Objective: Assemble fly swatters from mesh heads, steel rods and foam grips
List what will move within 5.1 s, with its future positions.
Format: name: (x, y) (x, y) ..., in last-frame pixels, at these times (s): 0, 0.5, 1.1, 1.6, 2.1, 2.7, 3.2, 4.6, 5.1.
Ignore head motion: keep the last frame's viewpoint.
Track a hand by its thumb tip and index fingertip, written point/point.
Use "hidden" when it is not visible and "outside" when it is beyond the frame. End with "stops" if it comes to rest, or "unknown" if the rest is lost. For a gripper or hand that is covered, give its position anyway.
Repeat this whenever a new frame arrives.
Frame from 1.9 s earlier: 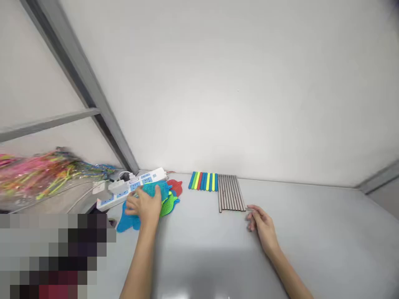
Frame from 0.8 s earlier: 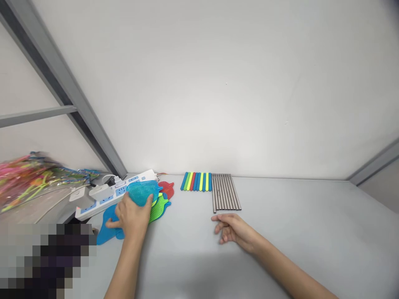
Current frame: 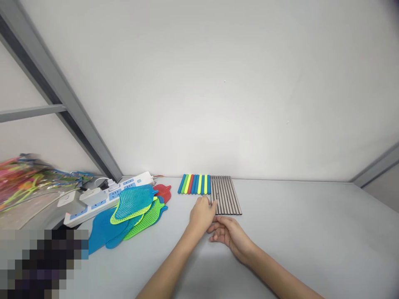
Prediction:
steel rod: (236, 195) (236, 195) (236, 195) (236, 195) (236, 195) (236, 195) (236, 195) (237, 195) (247, 193)
left hand: (215, 201)/(211, 206) (215, 201)/(212, 204) (213, 199)/(213, 203) (215, 195)/(213, 199) (216, 193)/(214, 200) (212, 215)/(213, 208) (225, 215)/(224, 199) (224, 213)/(221, 199) (179, 201)/(176, 190)
right hand: (219, 217)/(211, 223) (217, 216)/(212, 225) (218, 215)/(213, 221) (217, 216)/(213, 220) (218, 215)/(212, 220) (241, 204)/(233, 203) (240, 213)/(236, 196) (244, 213)/(238, 200) (256, 201)/(253, 193)

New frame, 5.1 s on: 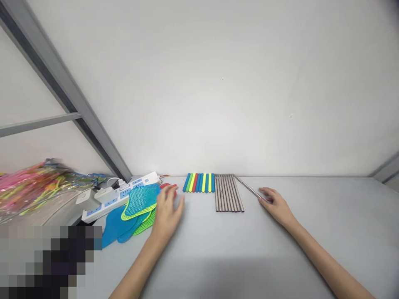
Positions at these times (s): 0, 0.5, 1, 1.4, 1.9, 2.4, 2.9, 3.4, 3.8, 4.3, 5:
blue mesh swatter head: (143, 199) (144, 198) (144, 195) (143, 195) (142, 191) (143, 188) (162, 187) (178, 194) (188, 198) (200, 216) (201, 216)
steel rod: (252, 189) (256, 188) (264, 185) (276, 180) (283, 184) (277, 182) (274, 186) (273, 197) (267, 185) (255, 190) (252, 193)
left hand: (183, 197)/(180, 187) (163, 197)/(161, 191) (162, 194)/(162, 189) (160, 193)/(161, 188) (155, 193)/(151, 185) (145, 197)/(146, 183) (163, 199)/(167, 181) (180, 205)/(182, 185) (185, 211)/(191, 190) (200, 225)/(197, 203) (209, 222)/(195, 201)
right hand: (262, 198)/(258, 189) (269, 193)/(267, 193) (285, 188)/(280, 188) (295, 191)/(290, 186) (297, 193)/(292, 188) (297, 193)/(291, 188) (294, 191)/(289, 188) (295, 187)/(288, 188) (291, 186)/(281, 185) (276, 189)/(267, 189) (277, 189)/(268, 191)

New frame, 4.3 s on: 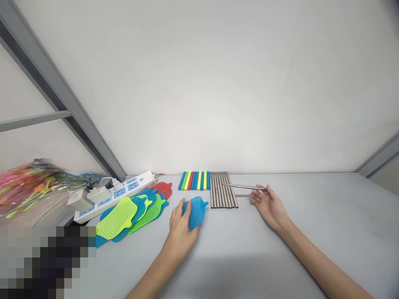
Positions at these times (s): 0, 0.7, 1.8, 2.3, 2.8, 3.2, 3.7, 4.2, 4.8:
blue mesh swatter head: (195, 213) (195, 213) (203, 213) stops
steel rod: (248, 187) (245, 189) (241, 196) (239, 197) (239, 197) (239, 197) stops
left hand: (195, 222)/(192, 201) (204, 219)/(190, 198) (208, 225)/(199, 196) (208, 224)/(203, 196) (208, 226)/(206, 198) (207, 226)/(207, 199) stops
right hand: (268, 185)/(259, 185) (269, 185)/(261, 187) (264, 188)/(257, 192) stops

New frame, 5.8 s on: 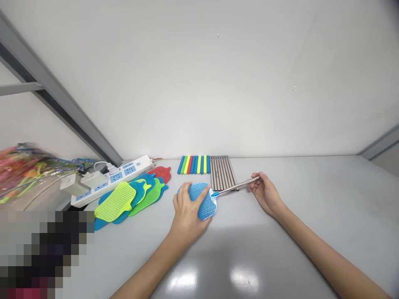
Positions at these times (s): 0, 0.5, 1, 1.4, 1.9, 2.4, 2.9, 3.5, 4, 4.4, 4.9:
right hand: (261, 173)/(254, 177) (263, 173)/(255, 178) (265, 174)/(256, 178) (264, 174)/(257, 178) (265, 175)/(257, 180) (268, 176)/(259, 181) (270, 177)/(260, 181) (268, 177)/(260, 182) stops

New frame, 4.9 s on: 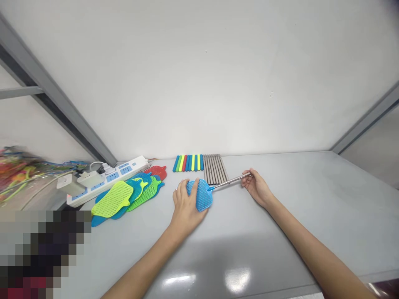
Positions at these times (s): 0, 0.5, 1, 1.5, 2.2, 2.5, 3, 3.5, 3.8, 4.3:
blue mesh swatter head: (199, 195) (199, 194) (199, 195) (199, 195) (202, 197) (202, 197) (202, 198) (201, 198) (200, 198) (205, 203)
steel rod: (233, 180) (233, 181) (232, 181) (233, 181) (239, 181) (242, 183) (246, 186) (245, 188) (245, 189) (255, 195)
left hand: (205, 203)/(200, 180) (205, 203)/(204, 182) (206, 204)/(206, 182) (206, 204)/(206, 183) (209, 206)/(208, 183) (209, 207)/(210, 184) (211, 211)/(209, 184) (210, 209)/(209, 184) (210, 209)/(209, 184) (216, 215)/(216, 189)
right hand: (252, 168)/(245, 173) (252, 168)/(246, 173) (252, 169)/(246, 173) (252, 169)/(246, 174) (247, 172)/(243, 179) (244, 174)/(242, 185) (240, 179)/(237, 196) (237, 183)/(233, 200) (235, 184)/(230, 201) (230, 192)/(224, 209)

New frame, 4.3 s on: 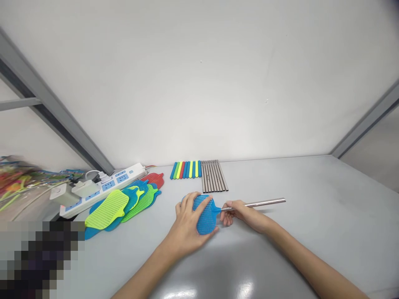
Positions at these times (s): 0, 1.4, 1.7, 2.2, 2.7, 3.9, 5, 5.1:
blue mesh swatter head: (202, 213) (189, 207) (191, 209) (195, 210) stops
steel rod: (253, 204) (239, 201) stops
left hand: (214, 227)/(213, 198) (203, 222)/(203, 193) (204, 223)/(204, 195) (205, 223)/(206, 198) (206, 224)/(207, 197) stops
right hand: (227, 202)/(221, 220) (236, 192)/(245, 211) (237, 192)/(244, 212) (237, 192)/(242, 213) (237, 193)/(240, 213) (233, 194)/(235, 214) stops

